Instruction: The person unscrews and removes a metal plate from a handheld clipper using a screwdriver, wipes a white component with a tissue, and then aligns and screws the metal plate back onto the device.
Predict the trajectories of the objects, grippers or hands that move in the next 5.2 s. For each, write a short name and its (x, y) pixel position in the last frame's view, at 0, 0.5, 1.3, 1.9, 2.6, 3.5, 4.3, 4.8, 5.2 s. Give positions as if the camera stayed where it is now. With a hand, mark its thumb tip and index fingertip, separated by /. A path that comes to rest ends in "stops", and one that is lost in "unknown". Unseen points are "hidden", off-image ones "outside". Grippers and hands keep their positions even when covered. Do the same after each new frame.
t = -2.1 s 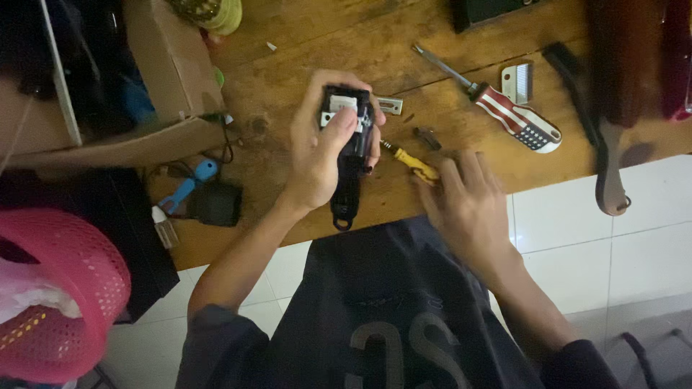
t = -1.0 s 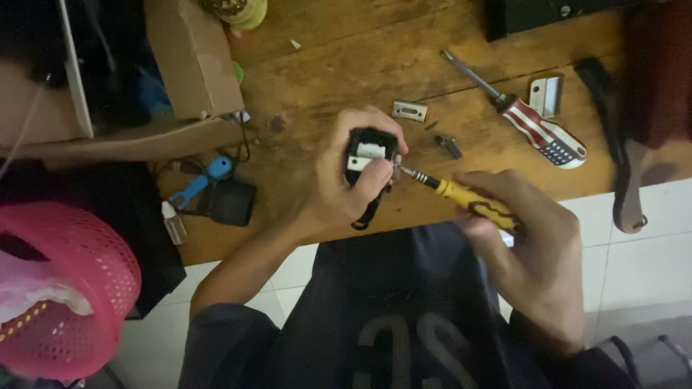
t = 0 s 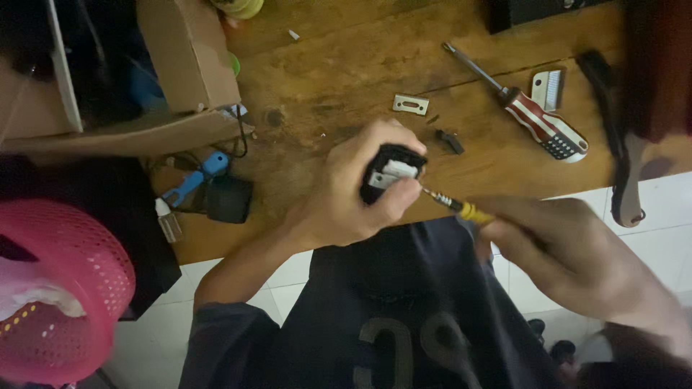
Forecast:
black hair clipper: (389, 179) (397, 201) (392, 213) (393, 221) (385, 213) (382, 197) (395, 206) (404, 209) (407, 208)
small yellow screwdriver: (479, 215) (485, 234) (494, 239) (503, 242) (491, 219) (446, 180) (444, 173) stops
left hand: (411, 179)/(407, 151) (420, 206)/(418, 177) (416, 212)/(411, 181) (414, 222)/(416, 180) (402, 204)/(400, 173) (395, 178)/(397, 154) (415, 198)/(411, 169) (417, 199)/(419, 174) (420, 199)/(422, 172)
right hand: (487, 233)/(463, 205) (487, 244)/(499, 220) (504, 257)/(503, 237) (501, 258)/(516, 227) (485, 231)/(510, 196) (447, 192)/(450, 176) (428, 199)/(437, 186) (435, 200)/(448, 187) (433, 195)/(449, 187)

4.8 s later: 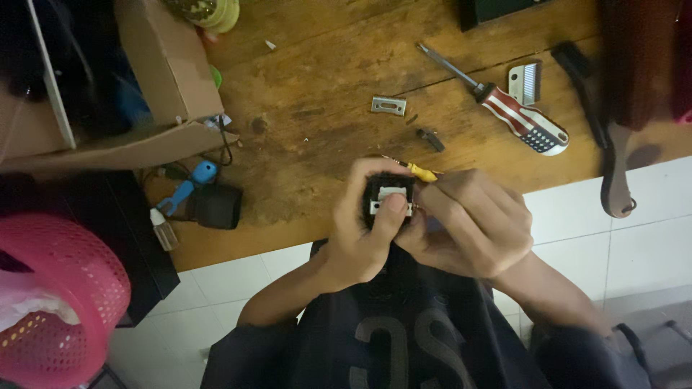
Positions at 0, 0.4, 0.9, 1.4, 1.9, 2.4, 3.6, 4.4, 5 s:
black hair clipper: (387, 209) (390, 207) (375, 207) (357, 200) (368, 205) (376, 214) (378, 274) (375, 253) (364, 228)
small yellow screwdriver: (424, 173) (424, 173) (424, 173) (433, 172) (486, 253) (482, 254) (486, 297) (484, 270) (469, 228)
left hand: (399, 198)/(402, 174) (402, 197)/(404, 172) (385, 201)/(384, 167) (353, 184)/(371, 150) (363, 193)/(393, 163) (377, 206)/(405, 171) (398, 275)/(390, 238) (395, 258)/(393, 212) (390, 230)/(374, 180)
right hand: (417, 199)/(426, 185) (414, 193)/(428, 184) (412, 198)/(420, 182) (440, 187)/(452, 169) (478, 257)/(507, 223) (481, 253)/(506, 225) (462, 306)/(480, 303) (458, 275)/(472, 276) (452, 239)/(471, 217)

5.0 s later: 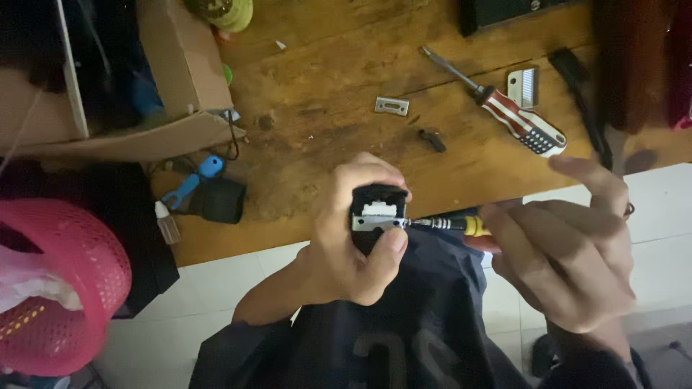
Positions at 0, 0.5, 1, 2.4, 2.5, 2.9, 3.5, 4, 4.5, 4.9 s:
black hair clipper: (377, 224) (379, 213) (375, 206) (358, 157) (358, 160) (360, 163) (364, 166) (372, 174) (368, 172) (365, 167)
small yellow screwdriver: (480, 227) (483, 209) (476, 211) (456, 152) stops
screwdriver with American flag handle: (502, 106) (502, 106) (502, 106) (504, 127) (510, 138) (493, 209) (468, 223) (476, 221) (483, 196) (475, 186)
left hand: (403, 226)/(389, 177) (399, 217)/(389, 166) (399, 212)/(384, 161) (362, 137)/(371, 111) (368, 139)/(374, 113) (377, 151)/(382, 121) (382, 163)/(389, 132) (389, 182)/(391, 141) (388, 174)/(384, 136) (417, 178)/(396, 150)
right hand: (463, 239)/(482, 217) (458, 241)/(500, 170) (475, 237)/(479, 221) (506, 149)/(535, 124) (521, 164)/(545, 144) (507, 213)/(474, 206) (466, 229)/(455, 234) (463, 224)/(448, 229) (479, 205)/(472, 181) (471, 176)/(465, 159)

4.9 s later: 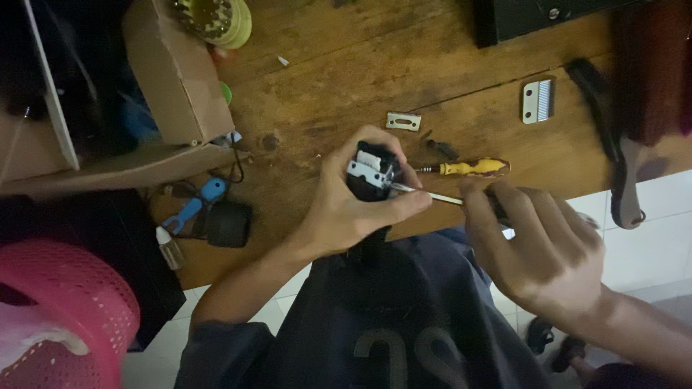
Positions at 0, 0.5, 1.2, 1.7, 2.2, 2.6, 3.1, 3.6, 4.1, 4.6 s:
black hair clipper: (371, 188) (372, 189) (358, 175) (375, 176) (375, 173) (383, 180) (382, 182) (383, 182) (382, 185) (389, 188)
screwdriver with American flag handle: (487, 207) (412, 234) (438, 215) (559, 191) (590, 223) (546, 251) (551, 240) (558, 247) (562, 237) (579, 231)
left hand: (426, 200)/(403, 169) (407, 184)/(399, 162) (387, 159)/(378, 121) (401, 173)/(388, 130) (410, 180)/(389, 136) (413, 193)/(399, 138) (415, 198)/(401, 147) (416, 198)/(402, 148) (417, 201)/(400, 149) (410, 197)/(398, 147)
right hand: (482, 196)/(477, 181) (437, 240)/(428, 201) (429, 199)/(417, 165) (566, 274)/(561, 139) (605, 265)/(625, 222) (614, 277)/(628, 244) (593, 249)/(606, 244) (597, 242)/(621, 238) (606, 247)/(624, 247) (631, 255)/(646, 252)

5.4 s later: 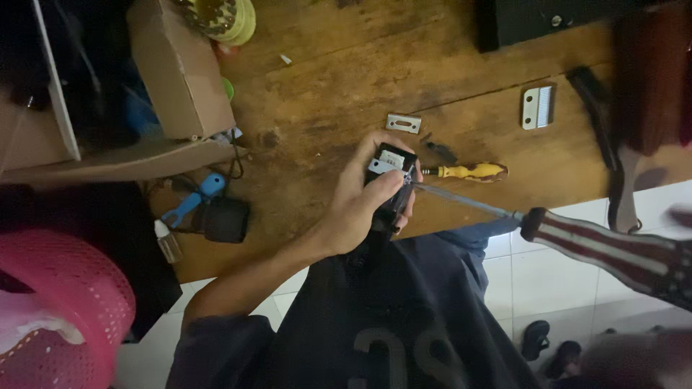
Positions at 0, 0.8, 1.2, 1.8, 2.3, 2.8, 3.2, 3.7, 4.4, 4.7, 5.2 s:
black hair clipper: (385, 197) (373, 194) (375, 195) (376, 197) (373, 194) stops
screwdriver with American flag handle: (559, 231) (537, 220) (549, 211) (548, 216) (547, 214) (540, 213) (548, 211) (551, 206) (550, 198) (549, 202) (547, 211)
left hand: (398, 172)/(404, 158) (382, 163)/(387, 148) (385, 164)/(390, 148) (386, 165)/(390, 150) (384, 164)/(386, 147) (376, 160)/(380, 145) (379, 164)/(382, 146) stops
right hand: (618, 263)/(629, 255) (613, 255)/(622, 243) (615, 252)/(623, 239) (612, 253)/(617, 237) (610, 251)/(613, 235) (601, 258)/(601, 239) (614, 247)/(614, 227) (610, 249)/(607, 229) (612, 246)/(607, 222) (608, 248)/(603, 223) (615, 254)/(608, 228)

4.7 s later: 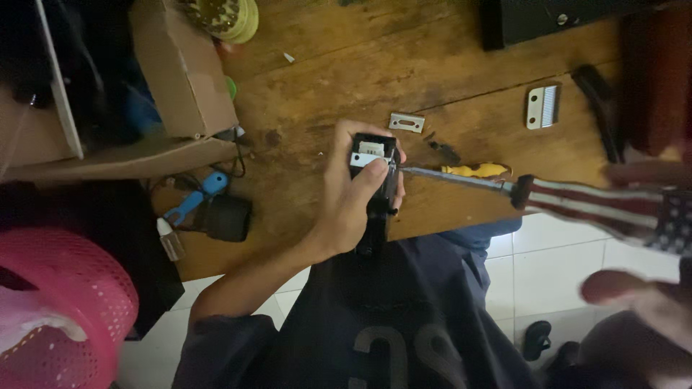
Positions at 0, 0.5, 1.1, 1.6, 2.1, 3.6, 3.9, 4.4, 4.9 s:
black hair clipper: (373, 189) (370, 191) (406, 186) (381, 190) (375, 197) (361, 194) (374, 197) (380, 187) (365, 171)
screwdriver with American flag handle: (551, 198) (549, 207) (507, 178) (598, 175) (565, 168) (555, 188) (552, 214) (524, 265) (503, 243)
left hand: (382, 159)/(382, 141) (380, 162)/(382, 142) (438, 204)/(419, 139) (410, 193)/(402, 148) (410, 197)/(384, 154) (395, 193)/(369, 152) (406, 200)/(388, 156) (406, 210)/(407, 165) (400, 187)/(393, 141)
right hand: (612, 244)/(607, 219) (619, 250)/(612, 224) (588, 209)/(605, 173) (629, 186)/(638, 143) (637, 177)/(626, 141) (679, 195)/(628, 186) (624, 239)/(608, 239) (562, 272)/(530, 286) (509, 270)/(521, 222)

